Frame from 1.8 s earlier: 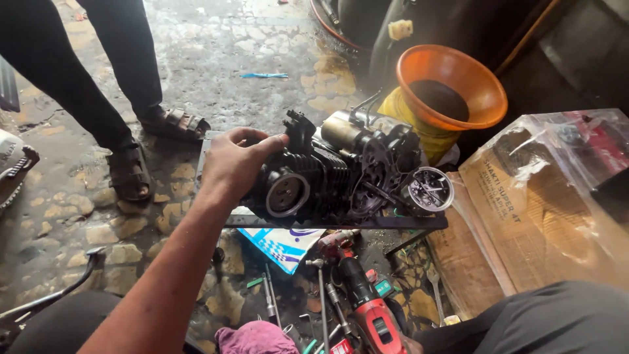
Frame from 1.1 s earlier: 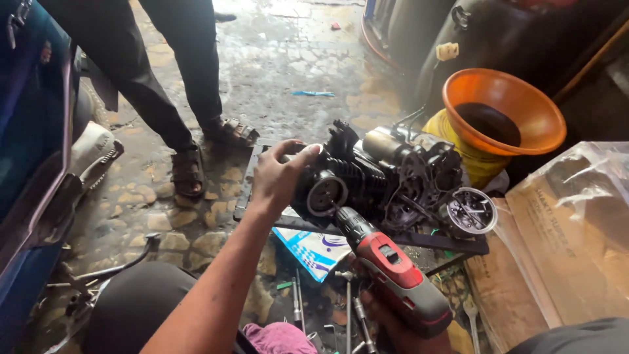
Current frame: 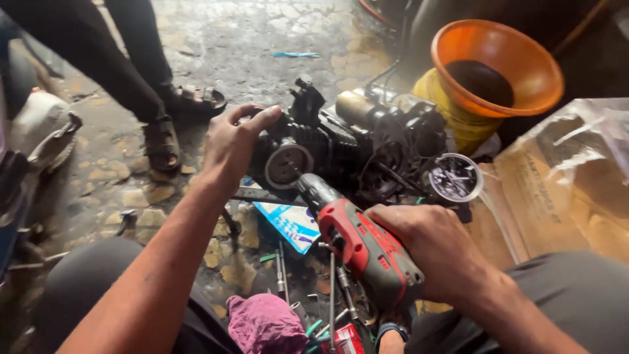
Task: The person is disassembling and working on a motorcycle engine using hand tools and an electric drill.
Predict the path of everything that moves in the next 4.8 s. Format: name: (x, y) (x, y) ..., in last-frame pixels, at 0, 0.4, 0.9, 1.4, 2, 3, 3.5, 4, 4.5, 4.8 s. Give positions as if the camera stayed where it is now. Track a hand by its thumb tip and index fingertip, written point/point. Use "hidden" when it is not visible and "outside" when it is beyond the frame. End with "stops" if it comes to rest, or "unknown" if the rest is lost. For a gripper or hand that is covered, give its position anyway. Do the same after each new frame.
red and grey cordless drill: (362, 246) (360, 239) (363, 243) (358, 238) (367, 247) (367, 227) (365, 227) (367, 227) (381, 177) (120, 63)
black motorcycle engine: (349, 148) (347, 140) (347, 141) (348, 141) (350, 140) (350, 133) (348, 130) (351, 135) (362, 117) (351, 122)
left hand: (277, 111)/(270, 112) (275, 104)/(267, 110) (272, 104)/(269, 110) (274, 105)/(271, 109) (295, 169)/(276, 102) (297, 162)/(274, 104) (290, 162)/(269, 104) (293, 160)/(271, 104) (283, 158)/(269, 101) (238, 120)/(208, 122)
right hand: (369, 264)/(364, 227) (364, 257)/(369, 235) (364, 260)/(355, 223) (357, 266)/(351, 237) (371, 272)/(360, 219) (393, 211)/(384, 192) (378, 241)/(383, 213) (379, 254)/(391, 220) (353, 222)/(353, 178) (126, 152)/(136, 123)

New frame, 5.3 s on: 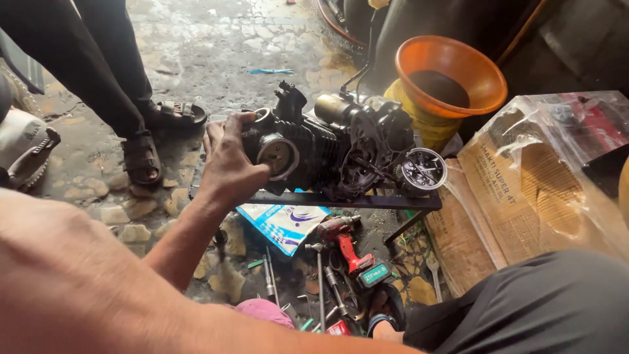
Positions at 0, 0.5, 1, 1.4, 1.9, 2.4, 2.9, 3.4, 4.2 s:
black motorcycle engine: (332, 146) (332, 146) (335, 152) (337, 156) (343, 158) (344, 155) (340, 156) (340, 151) (341, 150)
pink cloth rag: (265, 312) (265, 312) (265, 312) (265, 312) (295, 301) (338, 259) (348, 244) (350, 234) (350, 233)
left hand: (264, 166)/(250, 115) (266, 166)/(252, 114) (273, 172)/(254, 119) (269, 174)/(256, 122) (275, 177)/(264, 126) (279, 175)/(266, 122) (277, 177)/(264, 122) (281, 174)/(261, 120) (284, 171)/(263, 119)
right hand: (145, 183)/(162, 168) (369, 144)/(380, 161) (372, 181)/(375, 188) (324, 284)/(331, 279) (317, 284)/(303, 280) (388, 184)/(394, 182) (374, 178)/(383, 196) (379, 184)/(385, 191) (384, 184)/(393, 196)

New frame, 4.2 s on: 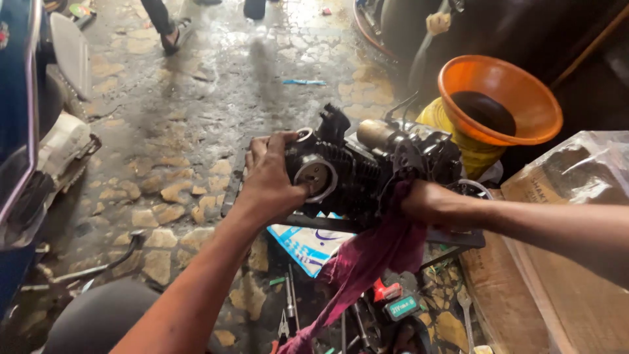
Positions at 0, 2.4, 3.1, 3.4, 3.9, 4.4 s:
pink cloth rag: (374, 256) (309, 288) stops
green-handled screwdriver: hidden (347, 329) (395, 240) (404, 224) (403, 218) (404, 211)
right hand: (406, 204)/(415, 217) (352, 332)/(360, 303) (366, 263)/(366, 263) (372, 233)/(369, 239) (374, 214)/(366, 223) (373, 219)/(374, 219)

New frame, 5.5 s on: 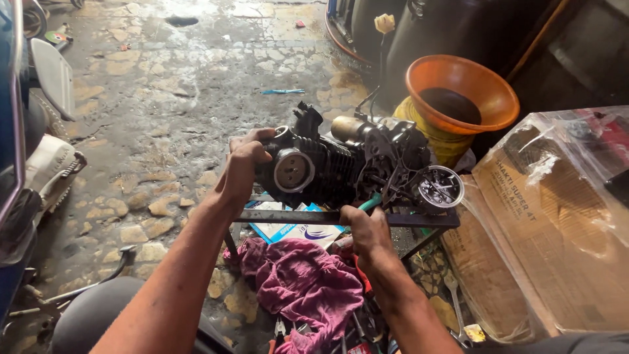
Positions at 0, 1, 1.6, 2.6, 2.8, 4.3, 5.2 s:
black motorcycle engine: (344, 163) (322, 173) (319, 168) (325, 173) (328, 178) (310, 180) (318, 181)
pink cloth rag: (303, 285) (303, 285) (303, 285) (303, 285) (303, 285) (303, 285) (283, 300)
green-handled screwdriver: (371, 204) (367, 325) hidden hidden hidden hidden hidden
left hand: (263, 153)/(274, 132) (239, 148)/(239, 153) (219, 164)/(219, 168) (212, 179)/(227, 176) (208, 179)/(227, 169) (214, 139)/(223, 150) (260, 120)/(235, 141)
right hand: (345, 214)/(355, 215) (357, 294)/(369, 265) (410, 106)/(400, 124) (397, 117)/(384, 128) (403, 124)/(387, 132) (375, 195)/(377, 197) (338, 333)/(329, 321)

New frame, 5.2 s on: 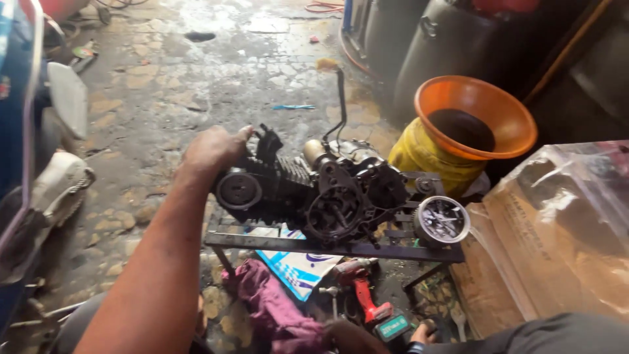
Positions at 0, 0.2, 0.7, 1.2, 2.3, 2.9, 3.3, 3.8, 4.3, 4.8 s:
black motorcycle engine: (310, 192) (308, 194) (308, 181) (308, 178) (314, 180) (310, 180) (312, 181) (311, 179) stops
pink cloth rag: (275, 310) (280, 312) (324, 336) (348, 309) (314, 288) (314, 273) (323, 273) (337, 286) (310, 300) (311, 316)
left hand: (250, 128)/(227, 148) (248, 131)/(221, 146) (238, 134)/(216, 126) (242, 134)/(215, 129) (265, 137)/(222, 135) (264, 134)/(221, 136) (262, 132)/(230, 145) (260, 138)/(224, 144) (279, 151)/(255, 139) (240, 105)/(233, 113)
right hand: (327, 349)/(320, 336) (317, 317)/(307, 307) (346, 311)/(328, 298) (364, 251)/(369, 242) (324, 239)/(326, 235) (315, 228)/(311, 228) (316, 236)/(313, 228) (332, 251)/(342, 238) (323, 282)/(324, 277) (310, 214)/(309, 220)

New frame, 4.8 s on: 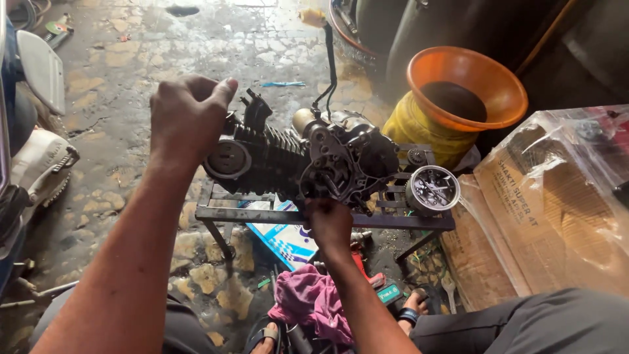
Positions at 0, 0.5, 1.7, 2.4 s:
left hand: (232, 85)/(224, 94) (227, 85)/(220, 93) (246, 95)/(237, 101) (274, 107)/(261, 111)
right hand: (308, 199)/(307, 205) (328, 184)/(325, 186) (331, 215)/(335, 206) (335, 206)/(334, 214)

